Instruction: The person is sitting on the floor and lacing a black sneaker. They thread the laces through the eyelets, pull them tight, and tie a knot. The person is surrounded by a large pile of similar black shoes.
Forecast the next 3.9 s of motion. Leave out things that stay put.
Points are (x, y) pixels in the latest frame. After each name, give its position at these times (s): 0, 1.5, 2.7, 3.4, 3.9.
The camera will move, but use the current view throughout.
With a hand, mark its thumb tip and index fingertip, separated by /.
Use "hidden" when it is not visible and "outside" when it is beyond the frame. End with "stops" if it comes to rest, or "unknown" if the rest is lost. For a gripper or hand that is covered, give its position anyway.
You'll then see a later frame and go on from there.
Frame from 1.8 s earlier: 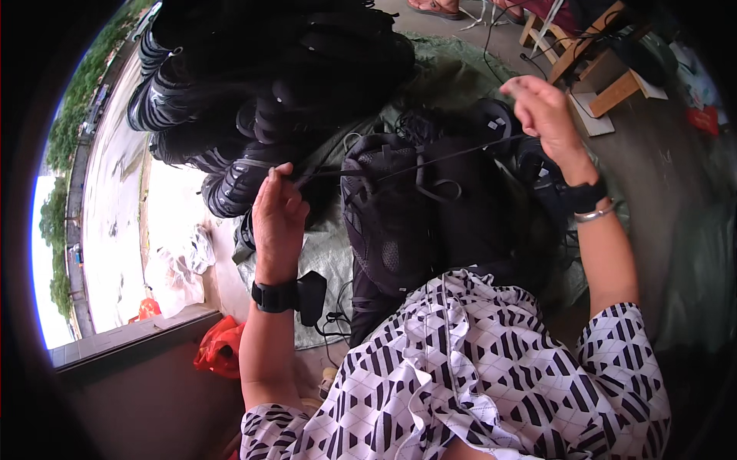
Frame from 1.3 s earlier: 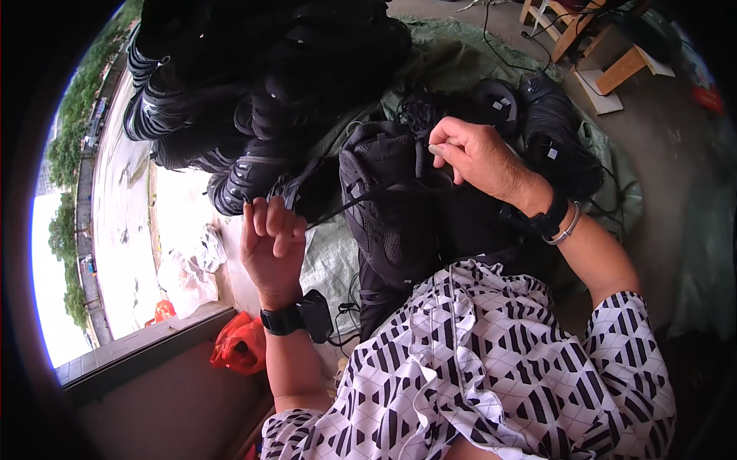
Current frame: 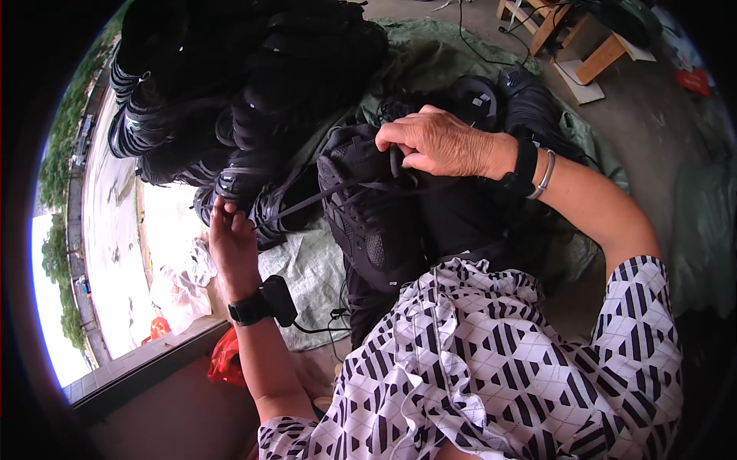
black shoelace: (359, 184) (377, 182) (371, 181) (376, 185) (378, 190)
left hand: (211, 205)/(221, 192) (333, 182)/(342, 197) (332, 180)/(344, 197) (336, 178)/(332, 186) (333, 175)/(328, 187)
right hand: (408, 163)/(396, 154) (424, 199)/(439, 203) (406, 186)/(411, 177) (351, 161)/(345, 162) (355, 171)/(342, 168)

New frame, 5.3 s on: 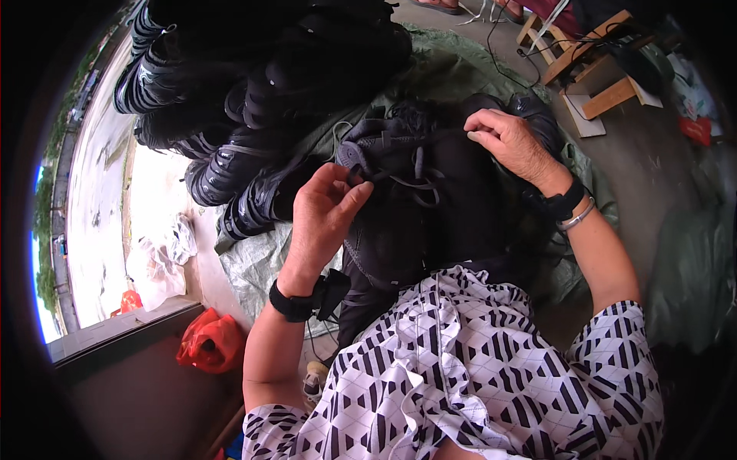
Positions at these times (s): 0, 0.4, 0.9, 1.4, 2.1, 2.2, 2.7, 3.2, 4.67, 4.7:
black mesh sneaker: (386, 201) (384, 202) (380, 204) (383, 203) (328, 226) (329, 226) (312, 228) (312, 227) hidden hidden
black shoelace: (397, 181) (385, 193) (383, 189) (390, 188) (323, 214) (323, 216) (276, 238) (279, 230) (372, 284) (372, 284)
left hand: (367, 190)/(360, 184) (348, 218)/(337, 212) (331, 198)/(334, 198) (335, 192)/(344, 200) (253, 211)/(277, 214) (251, 206)/(271, 207) (254, 188)/(268, 173) (245, 192)/(261, 180) (308, 368)/(320, 368) (316, 374)/(328, 374)
right hand: (473, 136)/(472, 127) (457, 175)/(446, 161) (426, 138)/(423, 134) (431, 130)/(418, 117) (394, 239)/(366, 189) (393, 243)/(364, 194) (387, 214)/(369, 184) (327, 175)/(324, 174) (346, 116)/(335, 112) (345, 118)/(332, 115)

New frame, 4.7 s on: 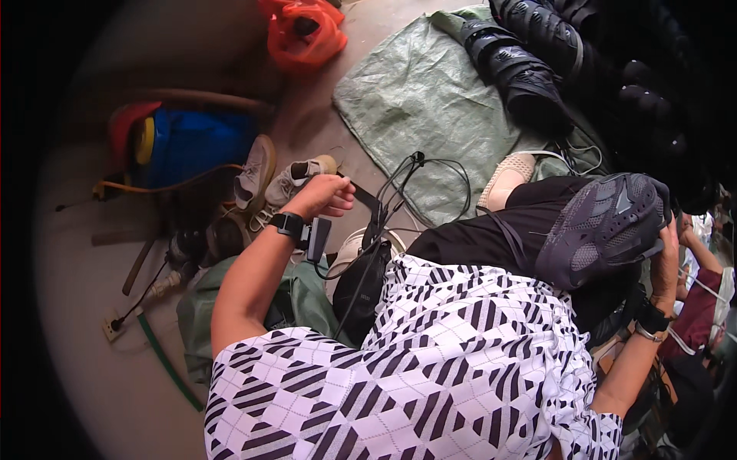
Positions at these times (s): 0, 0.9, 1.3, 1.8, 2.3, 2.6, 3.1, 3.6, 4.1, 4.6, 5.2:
black mesh sneaker: (603, 228) (605, 221) (607, 221) (609, 221) (602, 227) (611, 232) (636, 247) (643, 264) (658, 272) (664, 282) (651, 278)
left hand: (349, 178)/(352, 190) (353, 310)/(358, 323) (357, 307)/(360, 322) (358, 307)/(361, 322) (365, 169)/(366, 171) (603, 174)/(617, 141) (635, 211)/(664, 186) (632, 254)/(668, 193) (619, 264)/(666, 203) (605, 285)/(651, 219) (593, 279)/(641, 235)
right hand: (663, 224)/(657, 200) (659, 217)/(654, 196) (659, 221)/(656, 199) (657, 222)/(655, 202) (663, 214)/(656, 195) (659, 219)/(657, 206) (648, 223)/(650, 205) (641, 216)/(656, 195) (653, 262)/(653, 262) (649, 270)/(655, 272) (637, 234)/(633, 227)

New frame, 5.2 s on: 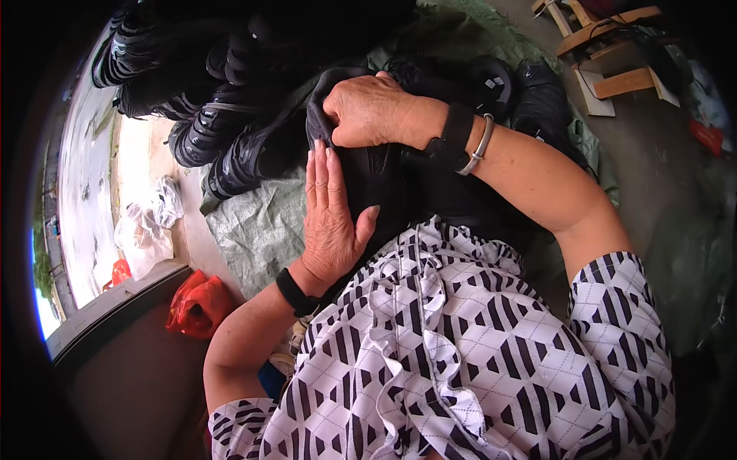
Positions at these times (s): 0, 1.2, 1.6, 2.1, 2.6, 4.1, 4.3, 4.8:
black shoelace: hidden (419, 202) (383, 206) (388, 162) (402, 158) (396, 178) (401, 187) (401, 194)
left hand: (377, 208)/(332, 149) (310, 232)/(320, 257) (403, 226)/(393, 223) (364, 203)/(365, 201) (340, 110)/(326, 102) (353, 186)/(327, 149) (354, 175)/(326, 148) (362, 179)/(333, 150)
right hand: (350, 133)/(348, 130) (666, 136)/(657, 106) (385, 216)/(363, 192) (402, 122)/(399, 121) (375, 121)/(390, 117) (391, 147)/(387, 149) (401, 173)/(402, 170) (399, 169)/(400, 166)

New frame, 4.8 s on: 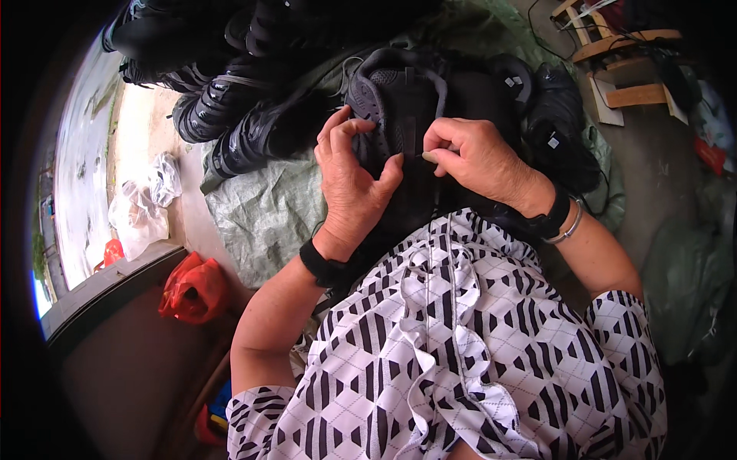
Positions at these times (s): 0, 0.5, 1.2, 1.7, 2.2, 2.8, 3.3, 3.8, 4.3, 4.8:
black mesh sneaker: (400, 129) (399, 130) (391, 132) (391, 129) (384, 138) (384, 138) (384, 138) (384, 138) (383, 140) (386, 133)
black shoelace: (433, 178) (413, 158) (411, 165) (409, 161) (383, 151) (407, 153) (419, 159) (370, 165) (409, 131) (422, 149)
left hand: (392, 160)/(366, 125) (396, 159)/(366, 125) (379, 191)/(401, 170) (391, 164)/(389, 160) (208, 157)/(224, 146) (138, 226)/(134, 226) (100, 347)/(98, 347) (150, 231)/(153, 223) (390, 132)/(407, 119) (413, 141)/(404, 138)
right hand: (433, 152)/(434, 150) (417, 158)/(419, 160) (419, 165)/(415, 162) (422, 168)/(415, 162) (483, 200)/(483, 200) (665, 151)/(662, 134) (704, 263)/(703, 256) (661, 206)/(663, 194) (445, 147)/(443, 146) (433, 161)/(437, 156)

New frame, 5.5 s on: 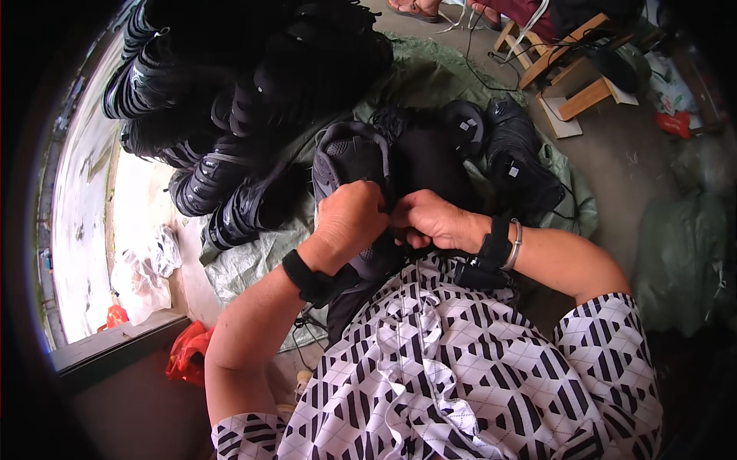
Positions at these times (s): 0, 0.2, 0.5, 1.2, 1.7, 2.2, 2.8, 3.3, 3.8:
black mesh sneaker: (357, 193) (357, 191) (355, 192) (344, 201) (329, 204) (337, 205) (350, 207) (363, 199) (368, 199)
black shoelace: (388, 216) (390, 218) (386, 213) (372, 201) (365, 206) (353, 219) (417, 203) (377, 215) (391, 214)
left hand: (377, 215)/(375, 208) (379, 218)/(375, 208) (377, 216)/(375, 209) (362, 198)/(364, 195) (368, 213)/(351, 216) (311, 160)/(315, 150) (320, 211)/(320, 194) (329, 217)/(327, 219) (352, 227)/(345, 229)
right hand: (393, 222)/(388, 225) (397, 223)/(391, 228) (389, 219)/(387, 224) (388, 229)/(383, 209) (372, 231)/(364, 217) (373, 205)/(364, 190) (601, 106)/(596, 103) (402, 196)/(403, 207) (396, 170)/(400, 170)

